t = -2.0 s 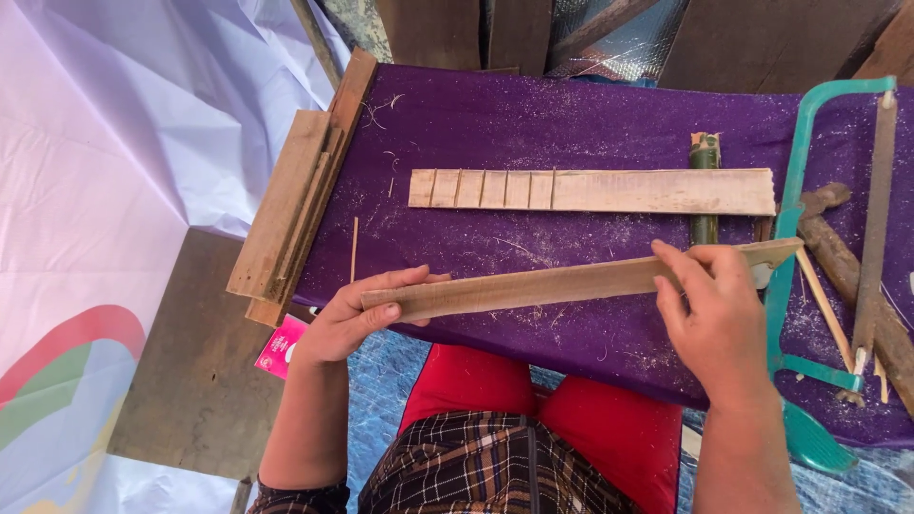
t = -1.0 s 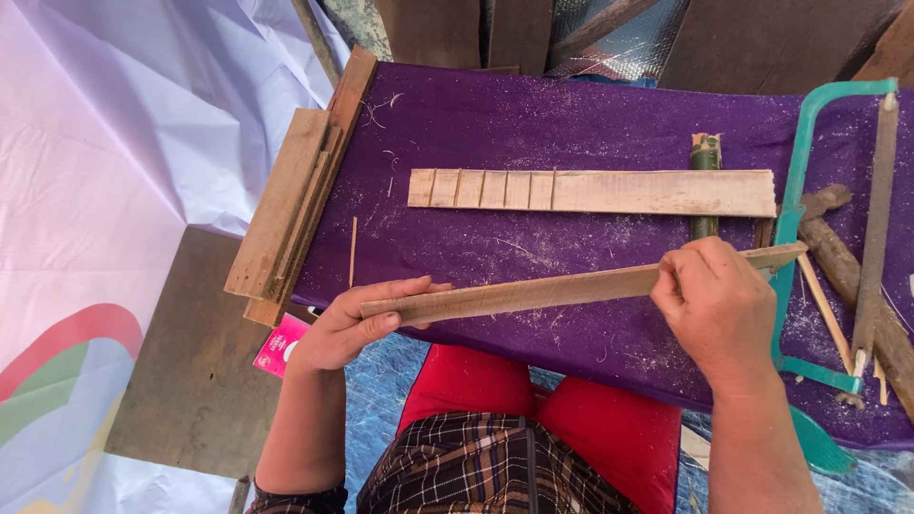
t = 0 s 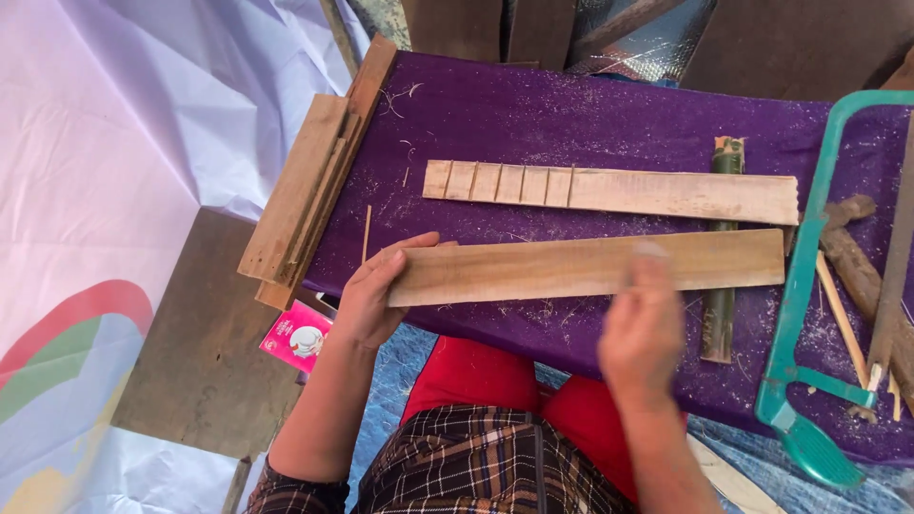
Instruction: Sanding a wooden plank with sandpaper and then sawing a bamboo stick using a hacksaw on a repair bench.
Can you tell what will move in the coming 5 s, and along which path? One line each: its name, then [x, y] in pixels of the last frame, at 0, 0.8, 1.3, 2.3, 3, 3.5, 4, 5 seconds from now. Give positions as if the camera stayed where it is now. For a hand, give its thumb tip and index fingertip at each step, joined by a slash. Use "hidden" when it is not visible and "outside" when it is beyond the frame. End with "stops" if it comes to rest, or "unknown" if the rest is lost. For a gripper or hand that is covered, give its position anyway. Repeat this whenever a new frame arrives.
plain tan wooden plank: [588, 267] [591, 258] [597, 257] [595, 244] [601, 238] [598, 240] [593, 243] [596, 265]
small piece of sandpaper: [650, 257] [611, 264] [701, 233] [713, 282] [626, 315] stops
pale plank with bamboo frets: [610, 190] [610, 190] [610, 190] [610, 190] [610, 190] [610, 190] [610, 190] [591, 171]
left hand: [403, 253]/[431, 238] [406, 234]/[434, 230] [406, 255]/[425, 233] [400, 218]/[406, 205] [424, 209]/[417, 190] [589, 276]/[596, 247] [609, 251]/[630, 227] [615, 174]/[652, 140]
right hand: [625, 287]/[630, 269] [602, 304]/[596, 272] [683, 279]/[689, 236] [715, 326]/[715, 295] unknown

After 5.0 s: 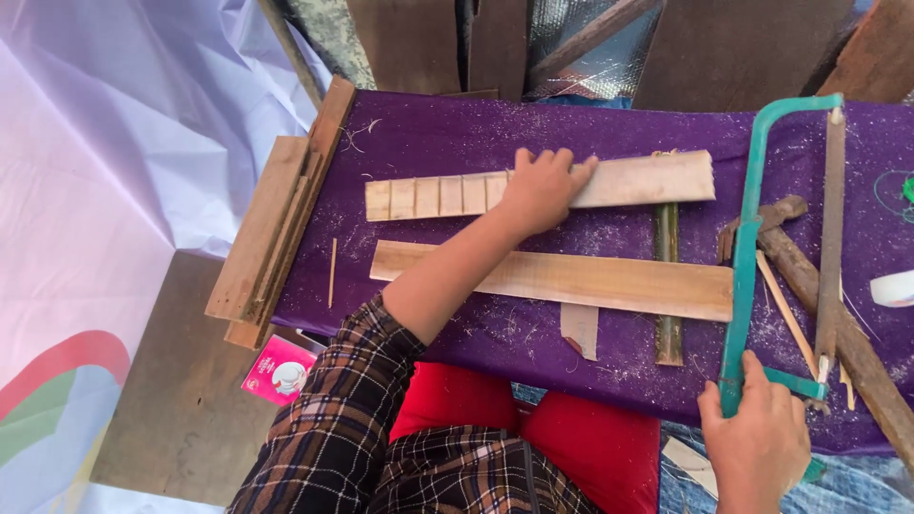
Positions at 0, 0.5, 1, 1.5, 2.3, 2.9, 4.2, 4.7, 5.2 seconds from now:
pale plank with bamboo frets: [541, 187] [465, 161] [463, 173] stops
teal hacksaw: [745, 264] [750, 263] [765, 287] [769, 326] [685, 352] [671, 345] [682, 275] [701, 337] [690, 357]
left hand: [564, 189]/[594, 155] [512, 166]/[503, 111] [572, 210]/[557, 161] [661, 309]/[673, 241] [683, 264]/[680, 264] [691, 258]/[678, 263] [691, 257]/[678, 254] [682, 255]/[676, 263] [680, 255]/[674, 262]
right hand: [712, 385]/[750, 356] [717, 413]/[748, 367] [767, 421]/[804, 371] [731, 505]/[770, 464] outside/[692, 498] outside/[670, 473] [653, 410]/[690, 365] [674, 503]/[708, 447] outside/[696, 470]

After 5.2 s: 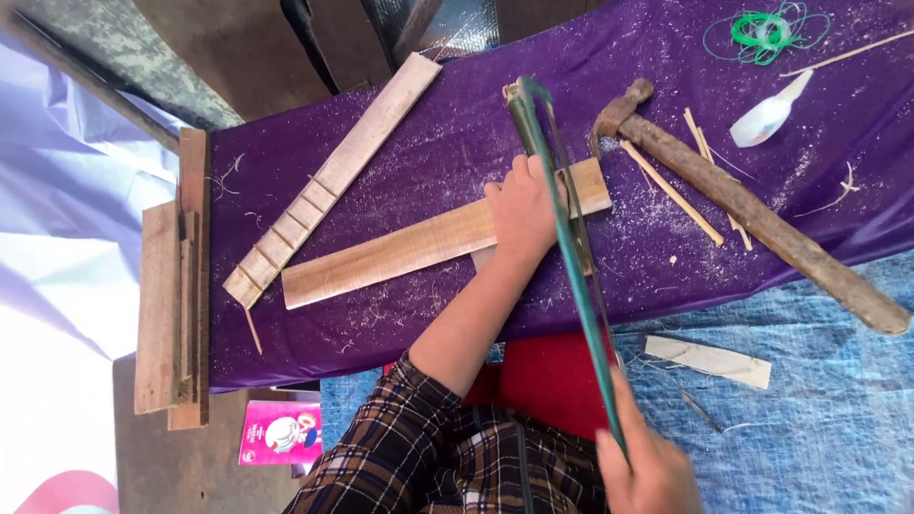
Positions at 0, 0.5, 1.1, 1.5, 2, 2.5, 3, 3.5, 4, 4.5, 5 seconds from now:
teal hacksaw: [574, 268] [587, 159] [570, 141] [584, 281] [546, 214] [551, 243] [513, 228] [514, 231] [514, 231] [545, 199] [561, 291]
right hand: [604, 431]/[615, 367] [630, 309]/[624, 259] [614, 278]/[605, 240] [616, 452]/[627, 388] [560, 350]/[579, 291] [565, 376]/[583, 315] [511, 365]/[543, 299] unknown

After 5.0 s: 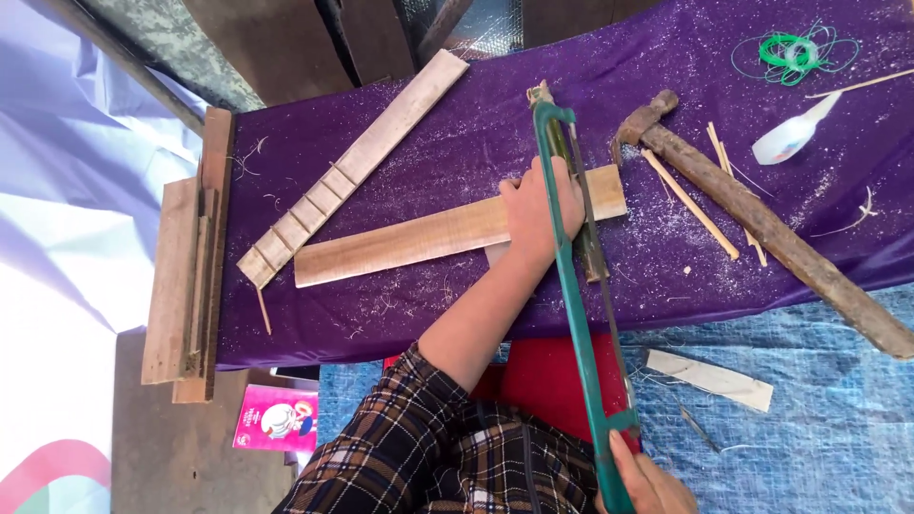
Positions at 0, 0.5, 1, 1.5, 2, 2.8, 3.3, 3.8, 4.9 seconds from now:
teal hacksaw: [571, 293] [576, 271] [573, 284] [579, 254] [585, 298] [585, 304] [566, 208] [573, 305] [558, 218]
right hand: [604, 485]/[612, 428] [593, 459]/[626, 391] [586, 492]/[626, 400] [610, 435]/[618, 355] [606, 477]/[629, 413] [592, 509]/[634, 415] [586, 367]/[603, 303] [585, 497]/[621, 421] [577, 384]/[600, 316]

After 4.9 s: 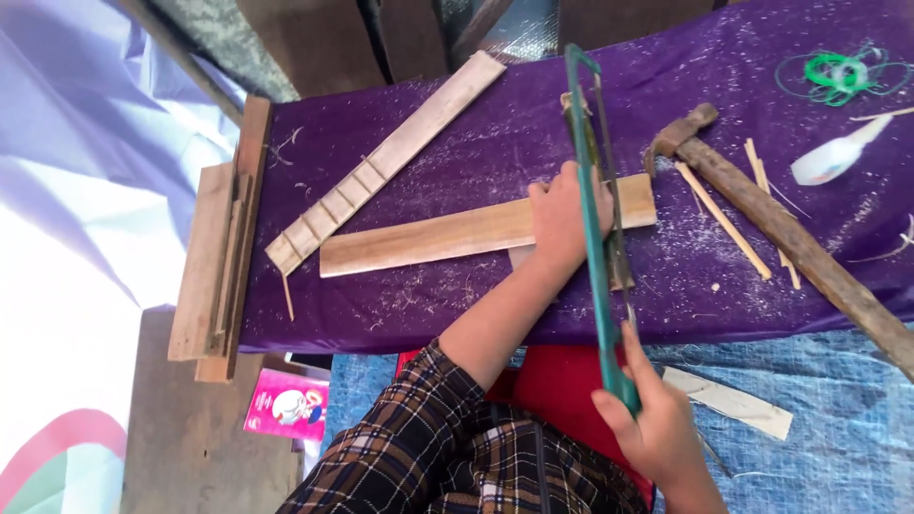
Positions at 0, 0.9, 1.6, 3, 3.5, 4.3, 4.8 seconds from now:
teal hacksaw: [593, 226] [587, 216] [597, 202] [604, 227] [599, 232] [596, 227] [613, 305]
right hand: [602, 395]/[628, 328] [593, 389]/[623, 321] [611, 357]/[631, 295] [611, 388]/[634, 322] [604, 391]/[632, 326] [605, 392]/[633, 325] outside/[661, 428]

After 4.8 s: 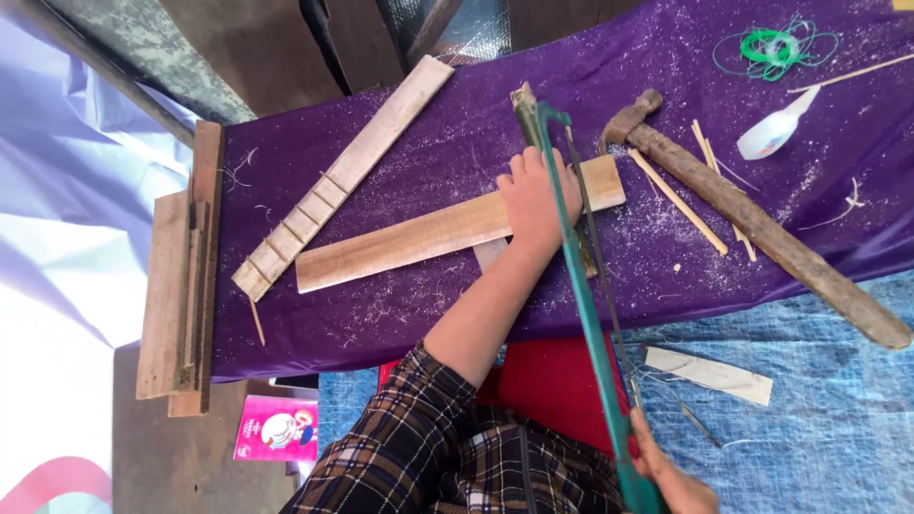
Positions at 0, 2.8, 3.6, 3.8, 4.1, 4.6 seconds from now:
teal hacksaw: [583, 293] hidden [579, 255] [573, 238] [591, 300] [570, 212]
left hand: [563, 166]/[553, 170] [574, 176]/[570, 181] [569, 175]/[567, 186] stops

